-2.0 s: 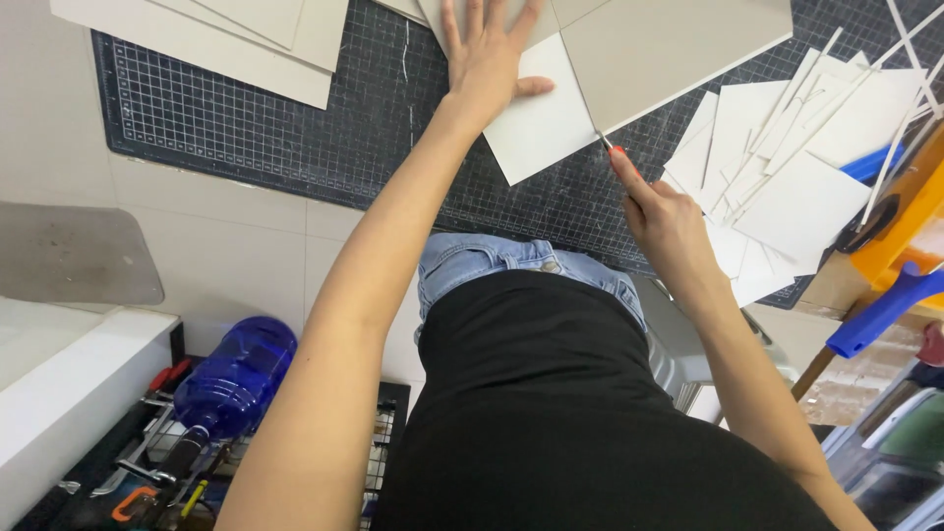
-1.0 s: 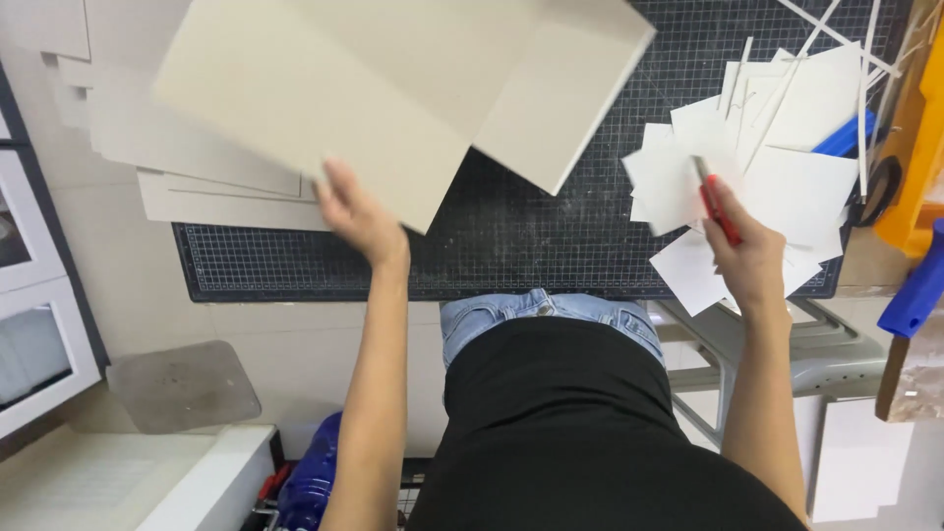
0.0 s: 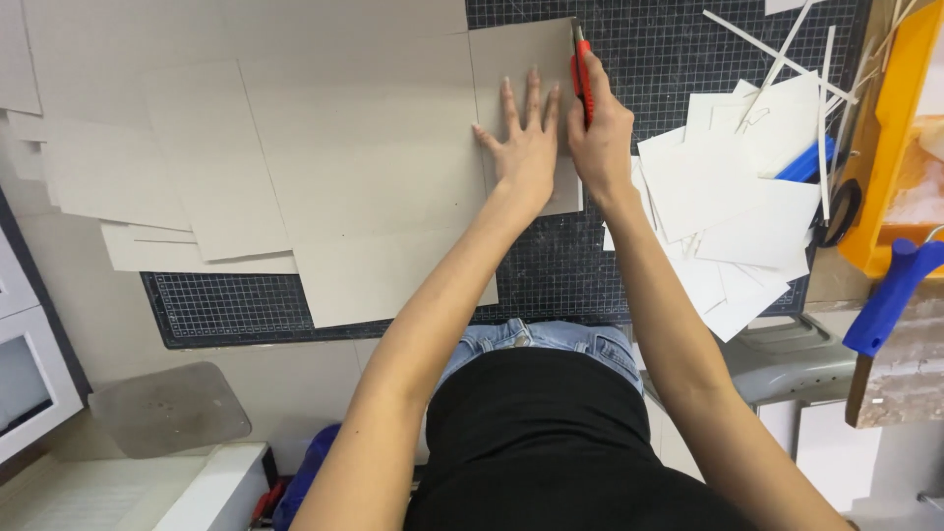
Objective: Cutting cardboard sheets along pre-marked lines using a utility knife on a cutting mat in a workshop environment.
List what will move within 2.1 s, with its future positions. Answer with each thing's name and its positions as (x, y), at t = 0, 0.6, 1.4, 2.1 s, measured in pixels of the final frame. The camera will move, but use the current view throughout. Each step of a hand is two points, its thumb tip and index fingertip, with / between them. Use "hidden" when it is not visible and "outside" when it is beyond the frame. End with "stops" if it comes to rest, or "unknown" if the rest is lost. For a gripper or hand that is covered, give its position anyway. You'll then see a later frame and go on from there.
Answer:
red utility knife: (583, 74) (584, 85) (588, 218) (608, 179)
thin white strip: (578, 125) (578, 125) (578, 125) (588, 145)
left hand: (546, 189)/(556, 83) (553, 201)/(559, 86) (555, 196)/(556, 86) (533, 198)/(510, 125)
right hand: (580, 99)/(586, 49) (589, 118)/(585, 68) (592, 248)/(590, 203) (602, 205)/(609, 162)

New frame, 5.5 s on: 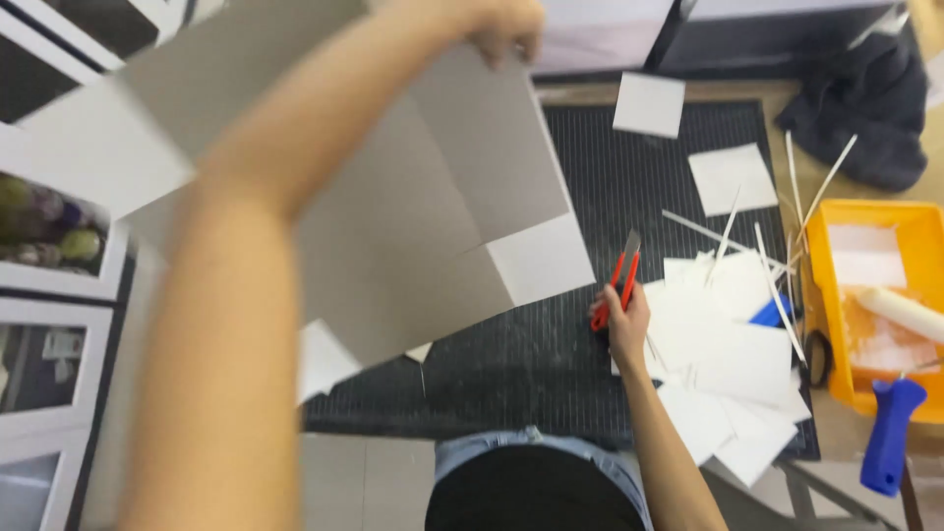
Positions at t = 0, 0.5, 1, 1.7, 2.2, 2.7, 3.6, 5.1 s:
red utility knife: (619, 280) (643, 316) (585, 303) (579, 295) (593, 342) (643, 373) (551, 335) (587, 388)
grey cardboard sheet with white corners: hidden (476, 218) (481, 211) (481, 211) (481, 211) (481, 211) (551, 261) (590, 276)
white square offcut: hidden (384, 348) (388, 346) (388, 346) (388, 346) (388, 346) (521, 349) (534, 357)
white square offcut: hidden (365, 166) (368, 186) hidden hidden hidden hidden hidden
right hand: (608, 287)/(614, 285) (638, 326)/(651, 305) (580, 320)/(586, 290) (584, 317)/(578, 284) (603, 368)/(593, 327) (641, 379)/(639, 343) (556, 356)/(550, 323) (605, 414)/(585, 376)

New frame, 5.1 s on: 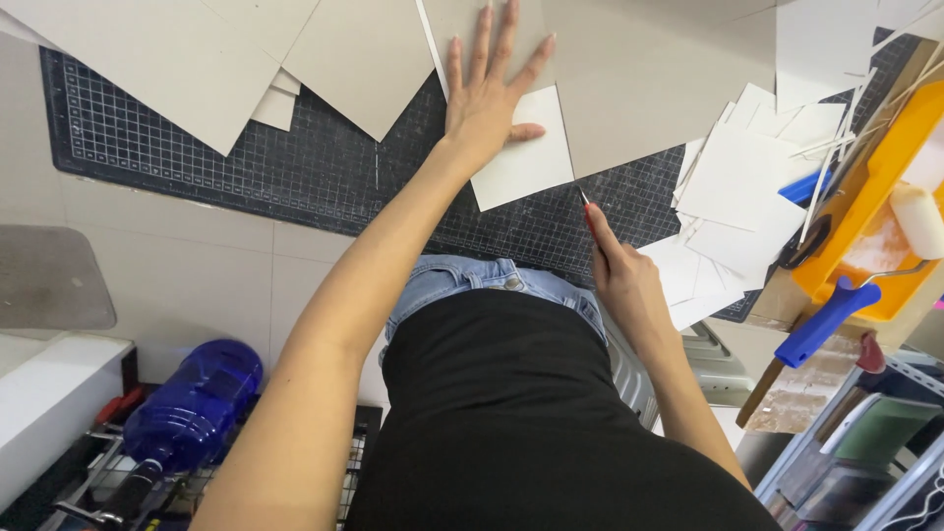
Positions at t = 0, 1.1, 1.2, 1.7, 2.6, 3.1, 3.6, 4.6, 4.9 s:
red utility knife: (588, 215) (664, 64) (665, 64) (589, 120) (581, 191) (677, 214) (687, 137) outside outside
grey cardboard sheet with white corners: (649, 59) outside outside outside outside outside outside outside outside
white square offcut: (525, 153) (604, 133) (602, 126) (628, 122) (628, 122) (643, 153) (679, 153) stops
white square offcut: hidden (329, 141) (334, 138) (346, 129) (346, 129) (340, 137) (236, 99) (215, 94) (215, 94)
left hand: (545, 130)/(551, 34) (492, 196)/(502, 212) (513, 195)/(524, 217) (568, 107)/(566, 51) (561, 108)/(567, 49) (564, 122)/(584, 75) (478, 191)/(497, 173) (554, 130)/outside (553, 132)/outside
right hand: (597, 248)/(592, 201) (648, 99)/(679, 44) (645, 97)/(676, 44) (578, 153)/(596, 108) (580, 240)/(585, 190) (674, 219)/(678, 179) (682, 143)/(717, 112) outside outside

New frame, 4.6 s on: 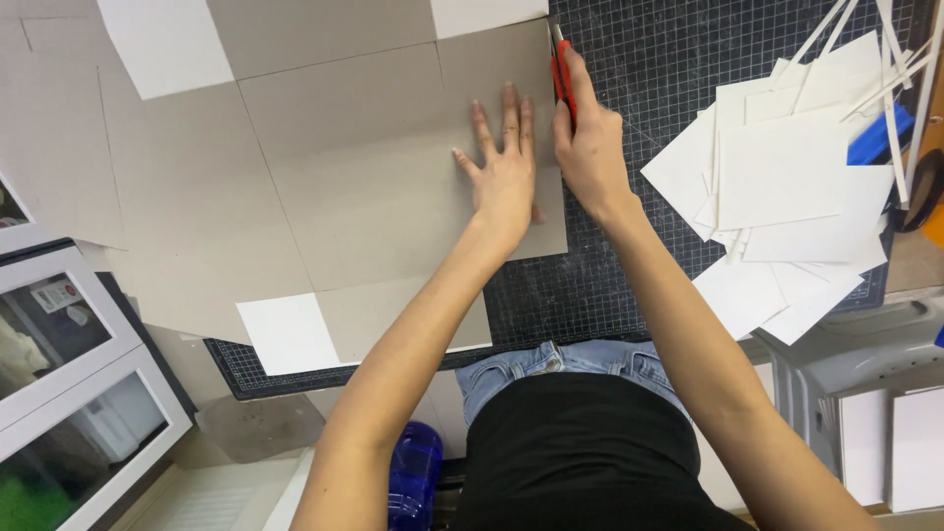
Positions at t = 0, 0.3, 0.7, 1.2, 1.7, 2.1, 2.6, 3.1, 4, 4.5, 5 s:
red utility knife: (562, 71) (558, 72) (563, 131) (570, 207) (697, 302) (710, 260) (640, 165) (566, 255) (531, 250) (582, 321) (630, 329)
grey cardboard sheet with white corners: (354, 170) (354, 170) (354, 170) (354, 170) (354, 170) (354, 170) (391, 176) (561, 167) (581, 197) (581, 197) (579, 214)
white square offcut: (288, 333) (288, 333) (288, 333) (288, 333) (288, 333) (288, 333) (334, 343) (515, 286) (516, 289) stops
left hand: (541, 222)/(527, 101) (543, 222)/(527, 100) (544, 221)/(527, 100) (545, 222)/(527, 99) (602, 157)/(533, 96) (413, 203)/(392, 182) (258, 235)/(250, 253) (465, 238)/(421, 211) (530, 256)/(491, 185) (528, 253)/(489, 186) (426, 201)/(396, 210)
right hand: (564, 104)/(565, 46) (566, 105)/(561, 47) (570, 168)/(568, 111) (574, 246)/(576, 195) (694, 316)/(692, 256) (684, 279)/(692, 264) (625, 169)/(632, 163) (568, 274)/(569, 232) (556, 287)/(537, 252) (594, 345)/(579, 308) (627, 336)/(629, 292)

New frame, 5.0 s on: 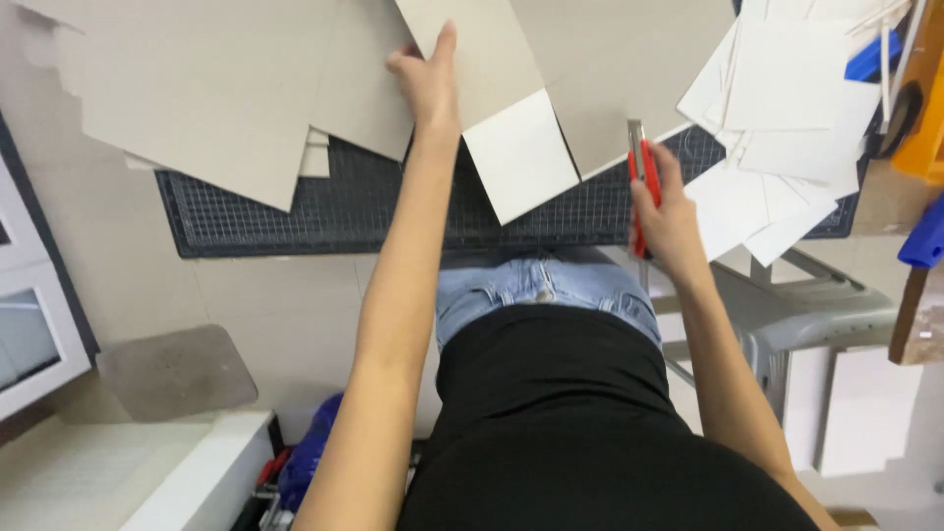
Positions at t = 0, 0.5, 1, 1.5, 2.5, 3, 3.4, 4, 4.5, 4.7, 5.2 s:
red utility knife: (642, 180) (622, 79) (576, 121) (576, 115) (586, 169) (631, 168) outside outside outside outside (668, 21)
grey cardboard sheet with white corners: (605, 66) (411, 36) (421, 43) (422, 55) (422, 55) (403, 26) (385, 0) outside stops
white square offcut: (521, 156) (585, 156) (624, 93) (619, 96) (619, 96) (625, 124) hidden hidden hidden hidden hidden
left hand: (451, 28)/(412, 49) (481, 214)/(481, 213) (535, 131)/(527, 95) (551, 111)/(528, 67) (548, 111)/(526, 65) (548, 114)/(529, 66) outside outside outside outside outside
right hand: (640, 182)/(646, 143) (616, 106)/(619, 60) (577, 152)/(580, 110) (579, 147)/(580, 104) (598, 204)/(588, 157) (637, 179)/(624, 142) (716, 9)/outside outside outside outside (679, 62)/(671, 7)

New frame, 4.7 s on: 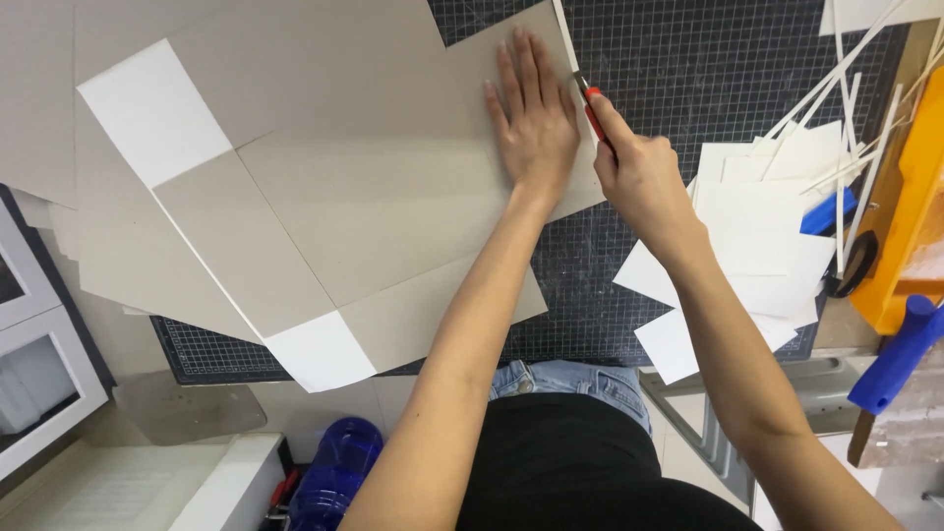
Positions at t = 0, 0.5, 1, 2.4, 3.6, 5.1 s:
red utility knife: (592, 108) (620, 214) (611, 140) (609, 164) (631, 239) (618, 236)
grey cardboard sheet with white corners: (361, 170) (361, 170) (361, 170) (361, 170) (361, 170) (485, 175)
left hand: (561, 84)/(535, 40) (560, 84)/(535, 42) (542, 107)/(570, 48) (547, 94)/(575, 50) (539, 101)/(576, 55) (372, 266)/(321, 253)
right hand: (607, 146)/(592, 96) (631, 251)/(622, 205) (615, 175)/(611, 123) (624, 203)/(615, 156) (640, 275)/(633, 230) (607, 256)/(614, 230)

